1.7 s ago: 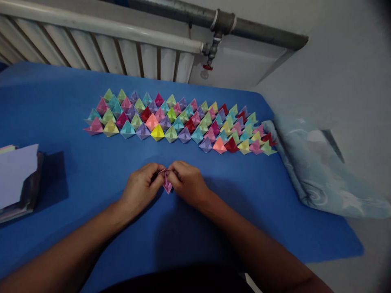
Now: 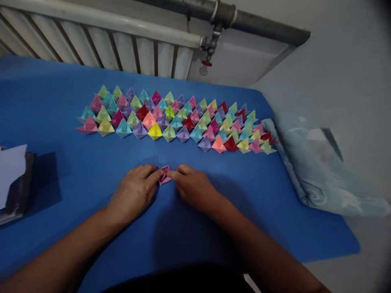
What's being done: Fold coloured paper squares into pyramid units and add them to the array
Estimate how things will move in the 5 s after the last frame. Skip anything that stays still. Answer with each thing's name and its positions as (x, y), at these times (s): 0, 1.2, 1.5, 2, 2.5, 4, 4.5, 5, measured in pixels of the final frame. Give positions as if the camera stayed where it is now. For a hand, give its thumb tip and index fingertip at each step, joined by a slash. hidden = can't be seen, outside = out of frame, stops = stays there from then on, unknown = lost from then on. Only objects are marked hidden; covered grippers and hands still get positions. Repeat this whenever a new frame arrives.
left hand: (157, 177)/(165, 171) (155, 180)/(163, 177) (158, 179)/(164, 179) (158, 183)/(163, 179) (161, 185)/(162, 183) (155, 174)/(155, 165) (163, 174)/(161, 169) (162, 168)/(159, 173)
right hand: (176, 179)/(166, 176) (176, 181)/(165, 178) (175, 179)/(167, 179) (174, 184)/(165, 177) (171, 183)/(168, 184) (185, 177)/(165, 167) (168, 170)/(165, 168) (167, 167)/(166, 171)

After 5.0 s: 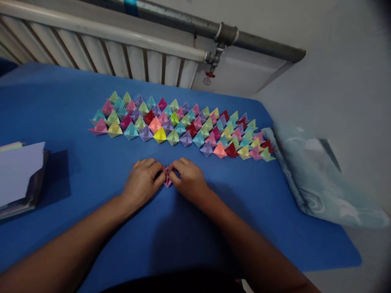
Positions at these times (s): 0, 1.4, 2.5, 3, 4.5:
pink origami unit: (167, 177) (167, 176) (168, 176) (167, 176) (194, 147)
left hand: (165, 170)/(162, 175) (165, 186)/(165, 180) (163, 187)/(166, 182) (160, 185)/(166, 180) (154, 174)/(156, 170)
right hand: (170, 169)/(169, 173) (172, 187)/(167, 182) (174, 185)/(169, 183) (176, 187)/(168, 181) (196, 151)/(191, 153)

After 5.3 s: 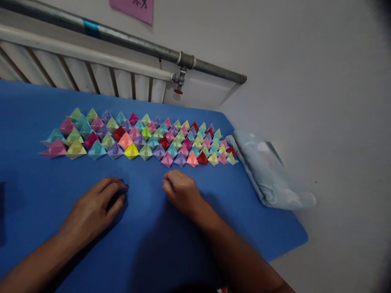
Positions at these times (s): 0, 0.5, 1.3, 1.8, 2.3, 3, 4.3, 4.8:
left hand: (124, 195)/(127, 190) (124, 195)/(127, 191) (124, 194)/(127, 190) (124, 193)/(128, 189) (120, 188)/(125, 189) (113, 198)/(120, 199) unknown
right hand: (165, 179)/(163, 183) (171, 168)/(169, 161) (169, 164)/(166, 166) (162, 172)/(159, 171) (145, 190)/(143, 193) (148, 190)/(148, 192) (149, 189)/(147, 192) (145, 191)/(146, 192)

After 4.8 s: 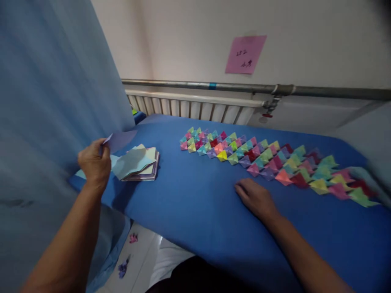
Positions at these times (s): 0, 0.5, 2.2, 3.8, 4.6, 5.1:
sheaf of coloured paper with lavender top sheet: (119, 140) (130, 157) (128, 163) (128, 165) (134, 163) (129, 160)
left hand: (104, 144)/(104, 139) (120, 159)/(122, 155) (122, 163)/(122, 163) (125, 170)/(123, 171) (125, 166)/(126, 165) (123, 164)/(123, 163)
right hand: (235, 185)/(234, 188) (235, 185)/(234, 188) (235, 185)/(234, 188) (228, 183)/(226, 187) (138, 159)/(139, 164) (145, 163)/(144, 166)

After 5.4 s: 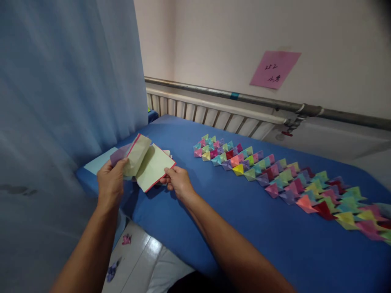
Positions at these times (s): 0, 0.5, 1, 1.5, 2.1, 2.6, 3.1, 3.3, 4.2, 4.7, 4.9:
sheaf of coloured paper with lavender top sheet: (128, 155) (151, 165) (146, 159) stops
pale green paper square: (155, 167) (201, 157) (158, 163) (164, 173) stops
red paper square: (160, 179) (205, 177) (179, 161) (229, 213) (301, 268) (334, 281) (300, 239) (283, 251) (262, 256) (262, 251) (262, 246)
left hand: (129, 157)/(126, 156) (156, 172)/(155, 166) (165, 189)/(167, 193) (188, 204)/(184, 206) (248, 222)/(227, 208) (256, 232)/(239, 206) (293, 241)/(274, 231) (278, 241)/(264, 233) (240, 261)/(248, 253) (245, 258)/(248, 254) (246, 250)/(243, 237)
right hand: (163, 167)/(166, 170) (211, 166)/(217, 174) (181, 161)/(186, 171) (249, 211)/(247, 210) (328, 281)/(327, 281) outside (327, 275)/(317, 271) (320, 271)/(310, 252) (293, 267)/(282, 239) outside/(281, 276) (290, 279)/(281, 260)

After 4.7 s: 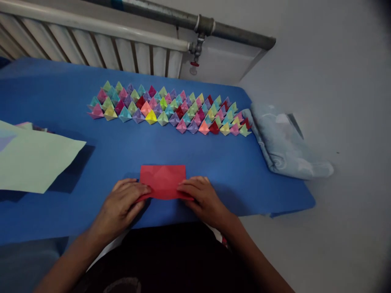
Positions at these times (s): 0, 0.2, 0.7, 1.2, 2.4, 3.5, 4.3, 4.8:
left hand: (146, 196)/(153, 190) (148, 189)/(150, 179) (150, 180)/(145, 166) (150, 179)/(143, 168) (157, 193)/(172, 186) (161, 200)/(163, 189) (159, 203)/(163, 201) (160, 197)/(160, 197)
right hand: (184, 197)/(176, 190) (183, 188)/(178, 179) (183, 180)/(178, 177) (182, 178)/(179, 179) (179, 185)/(176, 181) (174, 179)/(168, 163) (181, 197)/(174, 194) (183, 192)/(179, 193)

